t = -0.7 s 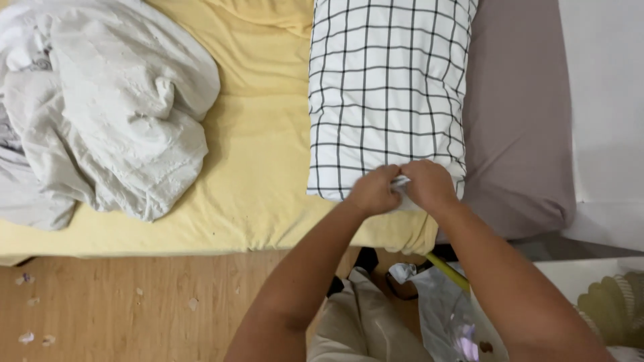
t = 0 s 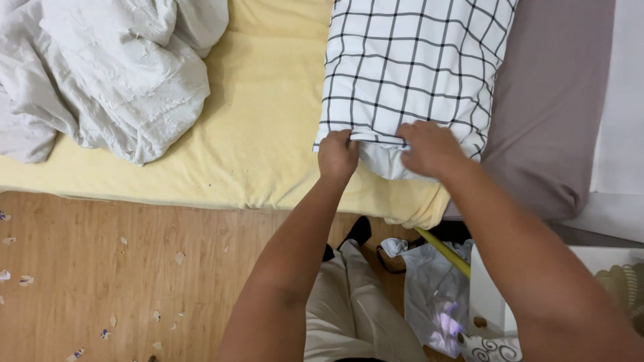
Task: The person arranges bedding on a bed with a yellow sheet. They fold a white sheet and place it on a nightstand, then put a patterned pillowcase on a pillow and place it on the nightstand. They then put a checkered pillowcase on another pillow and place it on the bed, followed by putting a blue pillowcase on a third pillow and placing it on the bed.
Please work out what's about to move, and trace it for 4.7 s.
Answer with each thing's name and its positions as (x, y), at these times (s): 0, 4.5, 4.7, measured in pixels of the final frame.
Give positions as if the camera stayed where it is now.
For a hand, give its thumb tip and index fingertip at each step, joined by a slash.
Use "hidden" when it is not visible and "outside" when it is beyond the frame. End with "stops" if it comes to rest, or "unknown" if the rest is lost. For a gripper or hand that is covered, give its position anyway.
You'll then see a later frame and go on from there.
black-and-white checkered pillowcase: (413, 70) (410, 58) (423, 57)
white pillow with green logos: (390, 161) outside outside
right hand: (408, 157)/(401, 138) (514, 10)/(525, 20) outside/(530, 14)

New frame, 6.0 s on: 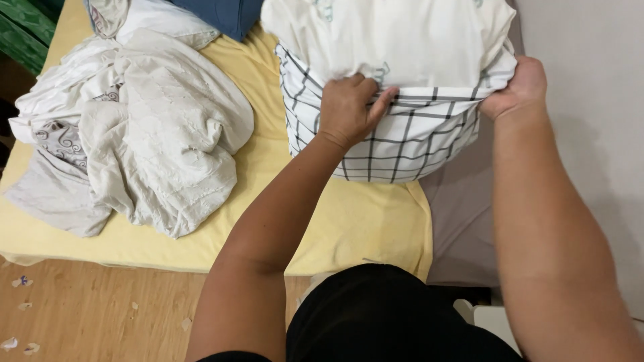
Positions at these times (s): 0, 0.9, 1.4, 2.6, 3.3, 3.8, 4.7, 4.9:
black-and-white checkered pillowcase: (397, 131) (393, 150) (397, 174) (378, 155) (336, 146) (389, 145) (410, 172) (408, 183)
white pillow with green logos: (392, 50) (412, 38) (373, 48) (407, 42) (354, 53) (395, 47) (439, 72) (445, 83)
left hand: (397, 94)/(374, 98) (506, 44)/(506, 21) (429, 46)/(441, 9) (385, 104)/(399, 73) (372, 100)/(380, 90) (358, 80)/(370, 76) (370, 99)/(391, 89) (363, 102)/(399, 95)
right hand: (504, 52)/(477, 30) (481, 63)/(454, 28) (432, 106)/(410, 83) (436, 70)/(448, 81) (424, 76)/(444, 50) (491, 54)/(468, 37) (520, 106)/(521, 95) (505, 116)/(499, 111)

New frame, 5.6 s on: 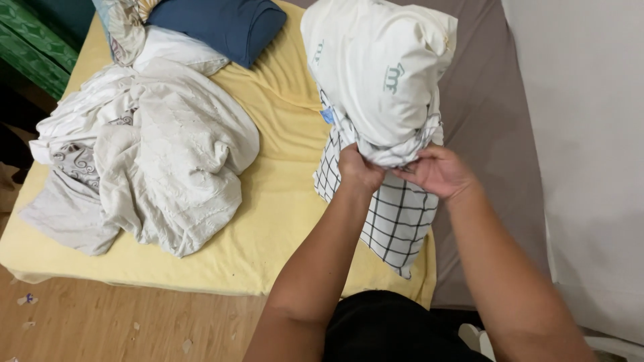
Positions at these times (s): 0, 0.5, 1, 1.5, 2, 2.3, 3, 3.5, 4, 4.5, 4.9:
black-and-white checkered pillowcase: (390, 206) (387, 217) (369, 148) (368, 157) (377, 160) (375, 208) (377, 194) (372, 187) (375, 197) (370, 209) (370, 203)
white pillow with green logos: (380, 101) (378, 117) (380, 61) (350, 76) (361, 39) (358, 107) (357, 111) (354, 111) (356, 118) (362, 123) (358, 115)
left hand: (361, 140)/(376, 127) (358, 147)/(384, 144) (308, 79)/(321, 70) (355, 123)/(359, 115) (338, 92)/(336, 81) (327, 136)/(327, 126) (364, 129)/(363, 116) (380, 139)/(382, 141) (374, 139)/(376, 139) (330, 156)/(327, 148) (318, 156)/(318, 153)
right hand: (419, 150)/(402, 137) (435, 84)/(424, 88) (429, 78)/(415, 63) (390, 118)/(395, 97) (417, 92)/(428, 87) (393, 144)/(396, 135) (392, 136)/(384, 118) (399, 135)/(388, 121) (417, 151)/(411, 145) (425, 157)/(426, 159) (380, 155)/(375, 136)

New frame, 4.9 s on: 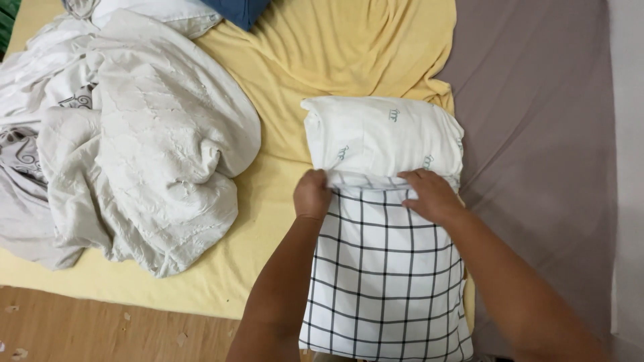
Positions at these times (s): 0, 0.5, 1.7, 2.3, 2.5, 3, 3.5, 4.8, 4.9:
black-and-white checkered pillowcase: (384, 266) (380, 280) (407, 272) (360, 238) (357, 250) (363, 262) (363, 274) (372, 268) (396, 267)
white pillow with green logos: (384, 141) (380, 159) (457, 128) (375, 115) (375, 122) (379, 134) (381, 147) (379, 131) (397, 118)
left hand: (324, 189)/(324, 186) (404, 219)/(404, 211) (389, 193)/(388, 180) (303, 177)/(301, 168) (323, 167)/(324, 157) (346, 179)/(352, 172) (336, 202)/(338, 200) (386, 188)/(396, 181) (388, 171)/(396, 165)
right hand: (406, 201)/(404, 173) (422, 228)/(419, 215) (449, 200)/(456, 200) (324, 203)/(322, 180) (368, 174)/(368, 155) (378, 218)/(373, 202) (399, 210)/(395, 196) (431, 187)/(433, 173) (450, 161)/(454, 157)

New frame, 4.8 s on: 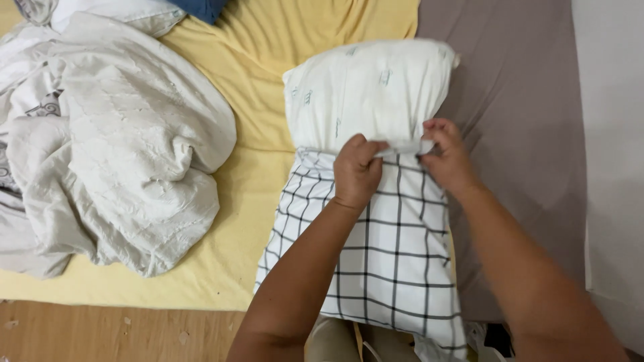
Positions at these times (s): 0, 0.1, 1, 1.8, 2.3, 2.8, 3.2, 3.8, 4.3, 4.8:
black-and-white checkered pillowcase: (372, 241) (396, 236) (370, 229) (354, 232) (356, 232) (372, 234) (425, 195) (356, 194) (329, 211) (324, 225)
white pillow with green logos: (364, 106) (380, 89) (356, 100) (345, 116) (349, 126) (350, 112) (395, 66) (325, 70) (302, 93) (299, 105)
left hand: (377, 160)/(387, 152) (377, 143)/(384, 135) (317, 172)/(315, 162) (357, 189)/(357, 174) (334, 182)/(336, 181) (335, 178)/(330, 161) (358, 147)/(354, 130) (312, 164)/(305, 157) (293, 158)/(287, 145) (307, 168)/(311, 161)
right hand: (421, 156)/(421, 142) (436, 127)/(439, 122) (337, 167)/(334, 150) (370, 181)/(362, 164) (417, 188)/(412, 177) (366, 152)/(384, 159) (339, 149)/(334, 140) (355, 101)/(353, 89) (319, 161)/(334, 110) (324, 180)/(317, 154)

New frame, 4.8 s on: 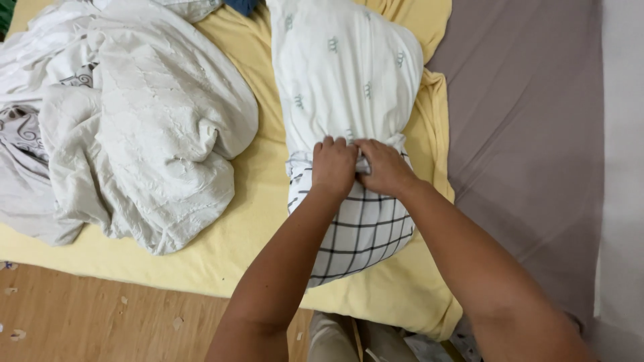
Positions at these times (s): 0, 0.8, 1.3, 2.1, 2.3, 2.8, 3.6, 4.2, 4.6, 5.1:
black-and-white checkered pillowcase: (357, 219) (432, 204) (376, 243) (375, 248) (378, 250) (412, 238) (353, 213) (349, 236) (359, 245) (358, 242)
white pillow with green logos: (347, 96) (390, 88) (408, 125) (402, 133) (402, 133) (411, 112) (385, 113) (390, 121) (394, 131) (390, 130)
left hand: (346, 160)/(352, 153) (356, 135)/(348, 142) (356, 211)/(357, 190) (356, 223)/(345, 214) (351, 230)/(343, 215) (351, 189)/(343, 173) (282, 197)/(280, 187) (351, 202)/(359, 189) (320, 215)/(320, 202) (303, 208)/(309, 196)
right hand: (362, 174)/(357, 147) (460, 113)/(464, 124) (414, 211)/(416, 199) (449, 230)/(447, 209) (443, 227)/(447, 213) (448, 183)/(443, 171) (363, 172)/(365, 155) (368, 221)/(364, 202) (427, 235)/(415, 216) (428, 233)/(425, 221)

